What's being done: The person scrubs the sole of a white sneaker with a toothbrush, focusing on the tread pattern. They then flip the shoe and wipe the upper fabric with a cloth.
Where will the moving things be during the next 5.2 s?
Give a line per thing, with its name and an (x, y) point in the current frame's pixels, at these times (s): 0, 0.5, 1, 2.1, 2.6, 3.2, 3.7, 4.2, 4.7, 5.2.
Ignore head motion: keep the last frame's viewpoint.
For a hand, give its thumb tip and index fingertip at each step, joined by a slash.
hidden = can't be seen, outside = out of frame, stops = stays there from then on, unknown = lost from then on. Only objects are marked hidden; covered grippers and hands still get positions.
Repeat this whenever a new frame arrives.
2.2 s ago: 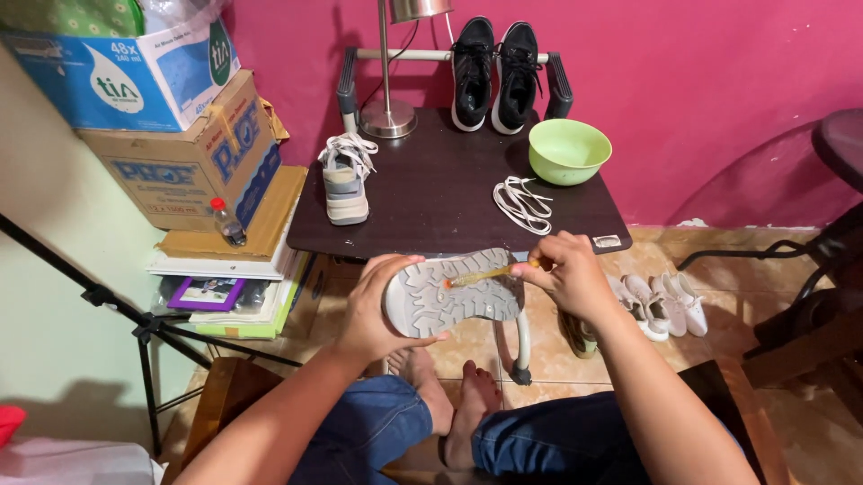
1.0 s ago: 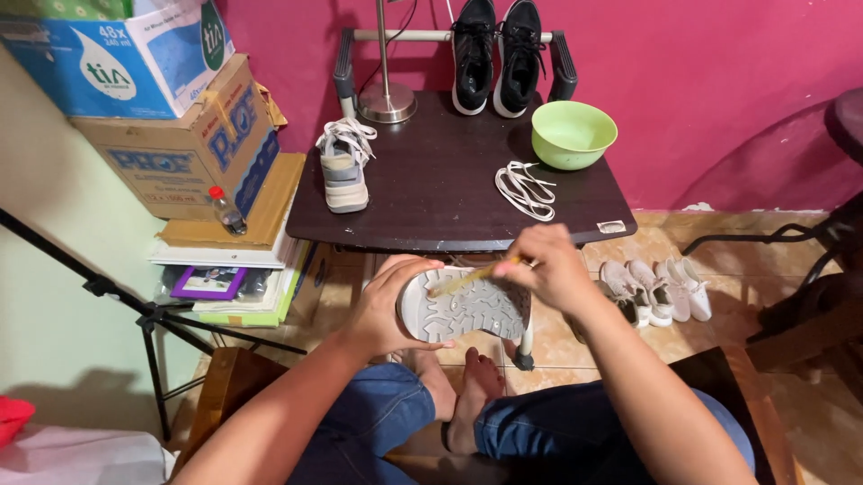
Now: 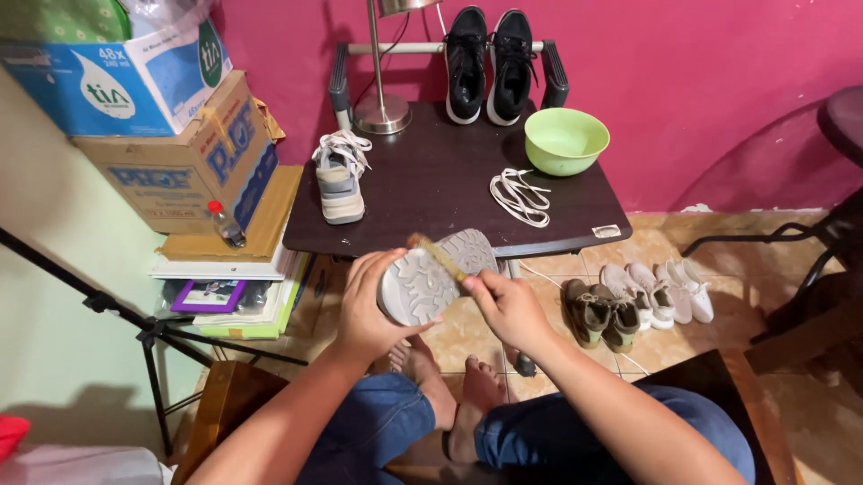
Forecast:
white and grey unlaced sneaker: (436, 278) (439, 278) (436, 286) (450, 300) (453, 310) (450, 312) (448, 302) (451, 295) (440, 281) (436, 281)
yellow toothbrush: (446, 263) (432, 298) (448, 296) (466, 293) (459, 281) (460, 281) (459, 304) (480, 298) (476, 286) (458, 313)
left hand: (436, 317)/(399, 254) (438, 318)/(401, 254) (437, 324)/(409, 258) (446, 342)/(421, 271) (452, 351)/(433, 275) (451, 345)/(434, 273) (448, 341)/(423, 267) (445, 338)/(416, 263) (438, 323)/(399, 255) (436, 314)/(397, 256)
right hand: (470, 283)/(479, 302) (459, 310)/(479, 321) (477, 304)/(499, 313) (481, 294)/(495, 292) (482, 283)/(498, 280) (484, 285)/(501, 285) (481, 303)/(497, 304) (503, 294)/(523, 293) (501, 283)/(517, 276) (480, 311)/(498, 302)

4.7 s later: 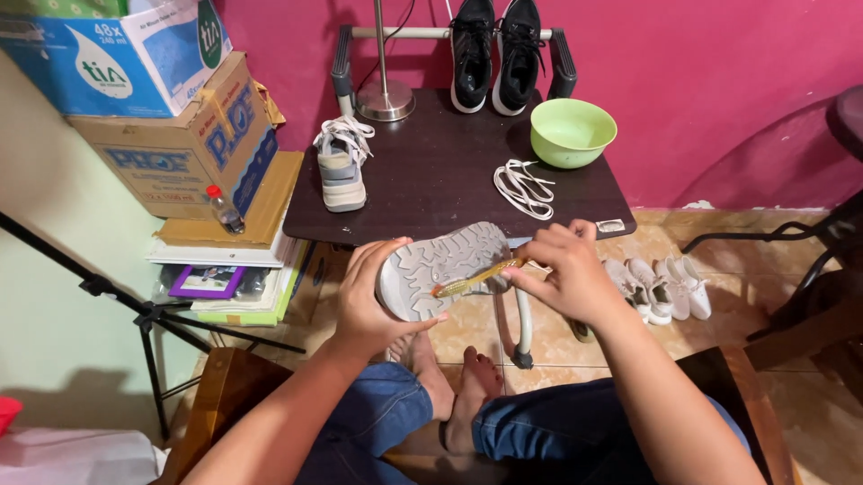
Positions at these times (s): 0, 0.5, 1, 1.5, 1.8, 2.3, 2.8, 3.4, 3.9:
white and grey unlaced sneaker: (444, 272) (439, 272) (442, 263) (431, 250) (426, 247) (421, 240) (421, 243) stops
yellow toothbrush: (480, 278) (461, 305) (481, 277) (489, 258) (480, 249) (451, 268) (460, 268) (494, 232) (578, 196)
left hand: (440, 314)/(403, 245) (438, 305)/(401, 245) (446, 307)/(389, 250) (425, 321)/(352, 246) (427, 314)/(345, 249) (412, 292)/(346, 249) (406, 305)/(351, 254) (402, 308)/(355, 255) (396, 287)/(355, 247)
right hand: (505, 275)/(522, 269) (484, 303)/(502, 295) (503, 277)/(522, 274) (512, 261)/(529, 261) (507, 269)/(517, 281) (473, 305)/(479, 328) (470, 306)/(486, 318) (510, 263)/(523, 277) (560, 236)/(548, 228)

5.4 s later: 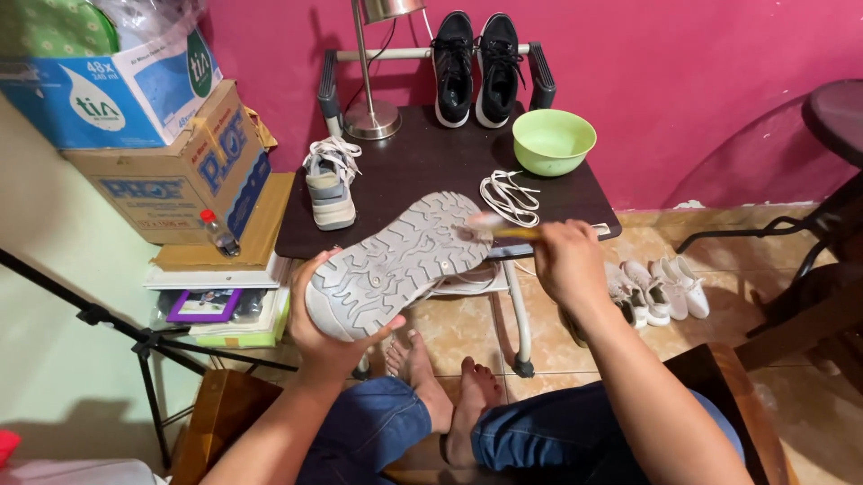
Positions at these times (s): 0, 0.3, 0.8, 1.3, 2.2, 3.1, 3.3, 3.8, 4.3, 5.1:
yellow toothbrush: (515, 232) (503, 230) (513, 216) (596, 189) (518, 229) (576, 226) (516, 232) (596, 210) (530, 227) (524, 247)
right hand: (537, 241)/(533, 240) (533, 247)/(525, 238) (549, 229)/(531, 212) (547, 225)/(529, 212) (548, 231)/(531, 216) (566, 213)/(550, 195) (552, 227)/(537, 206) (546, 222)/(534, 204) (553, 232)/(538, 207) (547, 222)/(537, 204)

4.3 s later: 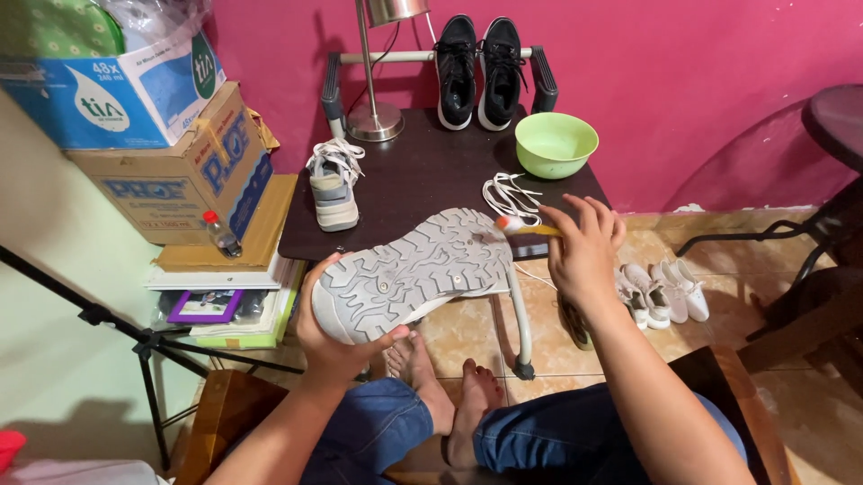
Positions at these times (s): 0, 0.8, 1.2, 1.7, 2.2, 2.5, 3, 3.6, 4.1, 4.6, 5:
white and grey unlaced sneaker: (411, 275) (411, 275) (412, 275) (413, 276) (413, 276) (412, 276) (414, 276) (413, 276) (412, 275) (389, 269) (391, 265)
yellow toothbrush: (535, 229) (530, 249) (580, 236) (570, 228) (545, 247) (537, 232) (620, 199) (536, 253) (561, 220) (506, 203) (479, 225)
left hand: (409, 328)/(332, 263) (405, 326)/(326, 261) (407, 325)/(330, 263) (409, 326)/(332, 262) (408, 325)/(331, 262) (409, 327)/(333, 261) (410, 329)/(336, 261) (410, 328)/(336, 262) (410, 327)/(335, 262) (377, 330)/(384, 320) (362, 310)/(330, 273)
right hand: (558, 234)/(543, 209) (553, 224)/(542, 206) (569, 219)/(555, 202) (547, 228)/(537, 216) (563, 222)/(550, 203) (550, 230)/(540, 214) (571, 213)/(547, 201) (549, 245)/(530, 217) (558, 223)/(549, 214) (541, 237)/(530, 223) (490, 271)/(485, 277)

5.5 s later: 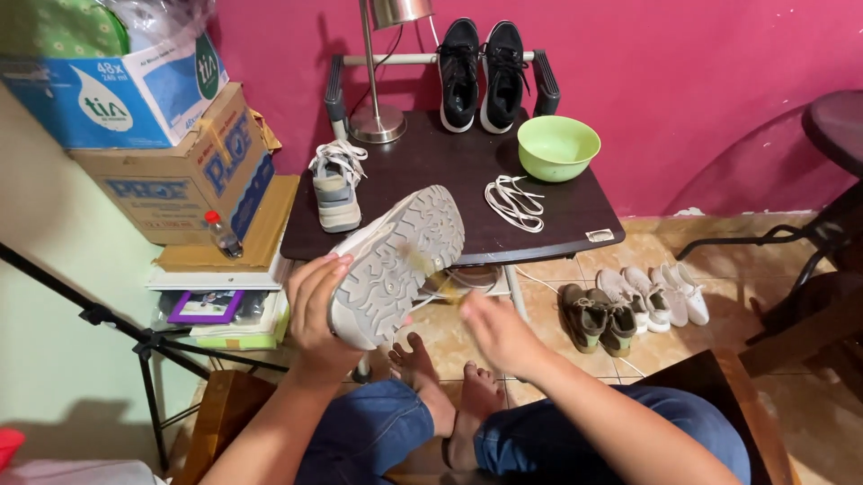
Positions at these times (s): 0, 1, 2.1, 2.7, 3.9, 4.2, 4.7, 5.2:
white and grey unlaced sneaker: (395, 265) (408, 264) (424, 237) (425, 245) (410, 256) stops
yellow toothbrush: (440, 280) (456, 278) (467, 260) (469, 266) (479, 264) (466, 268) stops
left hand: (370, 302)/(352, 267) (406, 299)/(433, 293) (421, 284)/(453, 281) (420, 294)/(434, 263) (441, 295)/(420, 270) (423, 276)/(422, 273) (363, 237)/(352, 210) (437, 296)/(434, 297)
right hand: (463, 312)/(465, 324) (484, 298)/(486, 311) (477, 289)/(483, 298) (474, 296)/(476, 305) (451, 294)/(464, 291) (444, 298)/(453, 299) (448, 293)/(455, 297) (438, 303)/(455, 305)

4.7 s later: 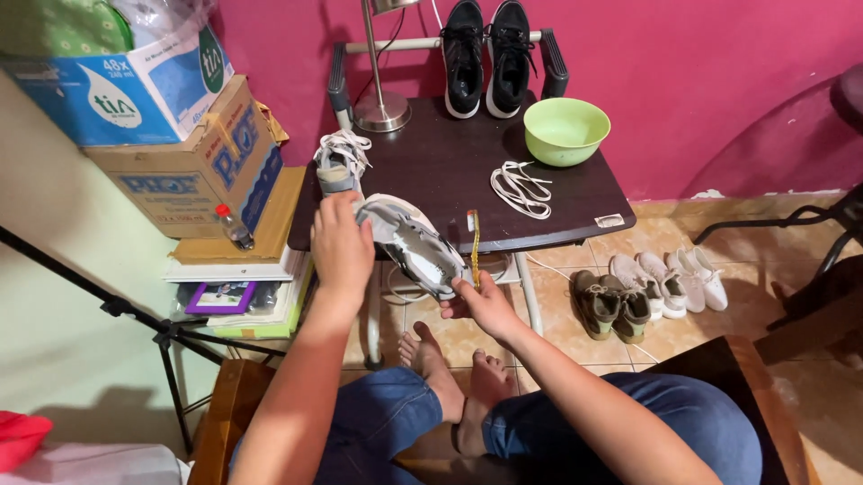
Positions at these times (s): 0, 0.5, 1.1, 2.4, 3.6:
white and grey unlaced sneaker: (410, 245) (414, 244) (413, 263) (413, 261) (403, 286)
yellow toothbrush: (475, 249) (471, 255) (478, 246) (478, 240) (497, 238)
white insole: (426, 268) hidden hidden hidden (528, 373)
left hand: (368, 225)/(356, 198) (444, 282)/(441, 284) (449, 291)/(452, 276) (448, 285)/(449, 272) (576, 419)/(593, 418)
right hand: (454, 279)/(461, 283) (444, 289)/(461, 291) (465, 293)/(469, 289) (464, 289)/(469, 283) (477, 272)/(487, 266)

